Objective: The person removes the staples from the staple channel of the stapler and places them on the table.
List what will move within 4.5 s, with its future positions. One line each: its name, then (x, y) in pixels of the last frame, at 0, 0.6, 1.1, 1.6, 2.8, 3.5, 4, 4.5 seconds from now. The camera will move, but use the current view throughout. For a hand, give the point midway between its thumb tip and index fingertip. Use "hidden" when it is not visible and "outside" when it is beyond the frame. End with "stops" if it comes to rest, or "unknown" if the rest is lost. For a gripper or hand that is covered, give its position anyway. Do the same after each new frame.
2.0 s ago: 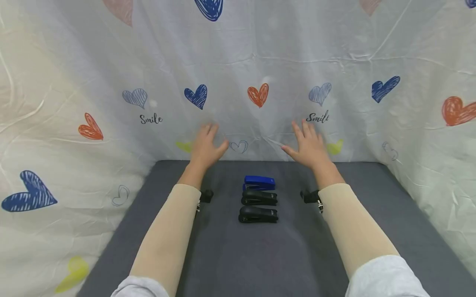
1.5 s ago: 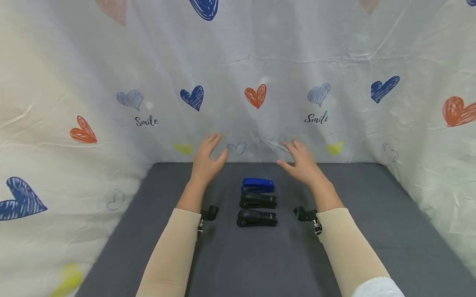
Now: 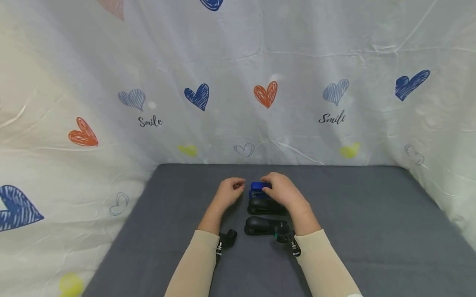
blue stapler: (260, 188) (261, 188) (264, 188) (271, 192) (278, 191) stops
left hand: (243, 184) (251, 192) stops
right hand: (259, 185) (262, 186) (266, 183) (278, 178) (300, 183) (303, 189) (300, 176) (285, 172)

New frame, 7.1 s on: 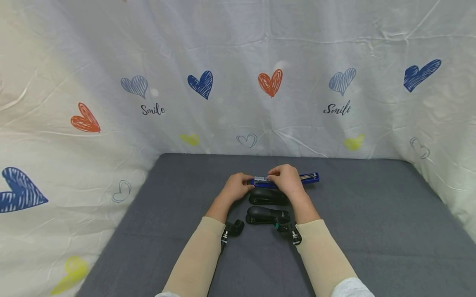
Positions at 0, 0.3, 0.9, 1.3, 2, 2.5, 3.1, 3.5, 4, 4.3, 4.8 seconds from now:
blue stapler: (271, 185) (271, 185) (280, 184) stops
silver staple strip: (269, 178) (270, 178) (275, 171) (289, 167) (317, 167) (329, 171) (332, 182) (330, 186) stops
right hand: (267, 175) (268, 174) (279, 169) (294, 165) (321, 166) (335, 171) (336, 182) (335, 186) (337, 177) (333, 169) (311, 159)

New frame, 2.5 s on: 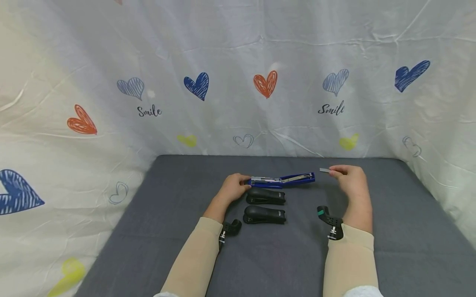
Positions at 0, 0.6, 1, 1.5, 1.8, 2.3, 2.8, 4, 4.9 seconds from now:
blue stapler: (279, 182) (279, 183) (279, 183) (279, 182) (279, 182) (279, 182) (278, 183) (291, 179) (289, 179)
silver staple strip: (324, 170) (327, 181) (325, 185) stops
right hand: (330, 170) (332, 181) (330, 185) (332, 176) (328, 168) (306, 159) (275, 163) (260, 180) (255, 176)

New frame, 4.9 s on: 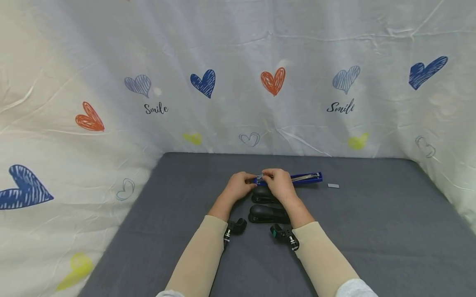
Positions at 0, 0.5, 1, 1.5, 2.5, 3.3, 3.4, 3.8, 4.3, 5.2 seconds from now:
blue stapler: (295, 179) (269, 183) (280, 183) (283, 182) stops
silver staple strip: (260, 177) (264, 173) (274, 165) (293, 156) (342, 163) (350, 180) (350, 182) (348, 186) stops
right hand: (261, 175) (265, 171) (277, 164) (297, 156) (348, 162) (357, 180) (356, 182) (354, 185) (355, 177) (319, 156)

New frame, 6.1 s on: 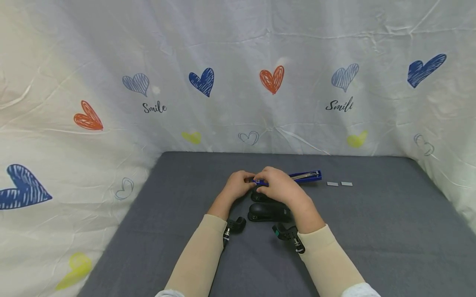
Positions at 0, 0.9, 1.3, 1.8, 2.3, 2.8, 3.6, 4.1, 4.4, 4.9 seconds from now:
blue stapler: (295, 178) (287, 188) stops
black stapler: (262, 197) (261, 195) (261, 194) (258, 192) (269, 193) (278, 196) (287, 197) stops
left hand: (255, 179) (251, 185) (254, 200) (255, 199) (256, 197) stops
right hand: (254, 186) (255, 190) (254, 192) (254, 192) (260, 184) (282, 175) (313, 184) (316, 189) (316, 179) (304, 171)

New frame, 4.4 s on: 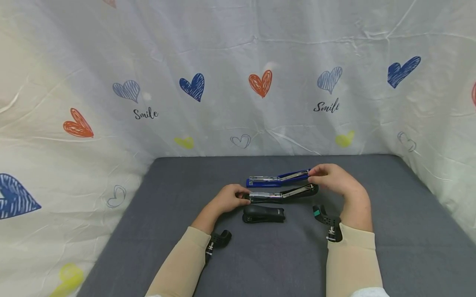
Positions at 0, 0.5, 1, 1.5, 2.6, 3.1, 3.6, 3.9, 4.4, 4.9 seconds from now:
black stapler: (280, 196) (279, 197) (279, 197) (268, 199) (266, 199) (266, 199) (274, 199) (277, 198) (280, 197) (281, 197)
silver staple strip: (265, 195) (265, 195) (265, 195) (265, 195) (263, 194) (263, 195) (274, 192) (283, 191) (304, 184) (321, 182)
right hand: (306, 178) (294, 171) (277, 178) (269, 195) (264, 194) (265, 196) (277, 192) (286, 191) (309, 184) (324, 182)

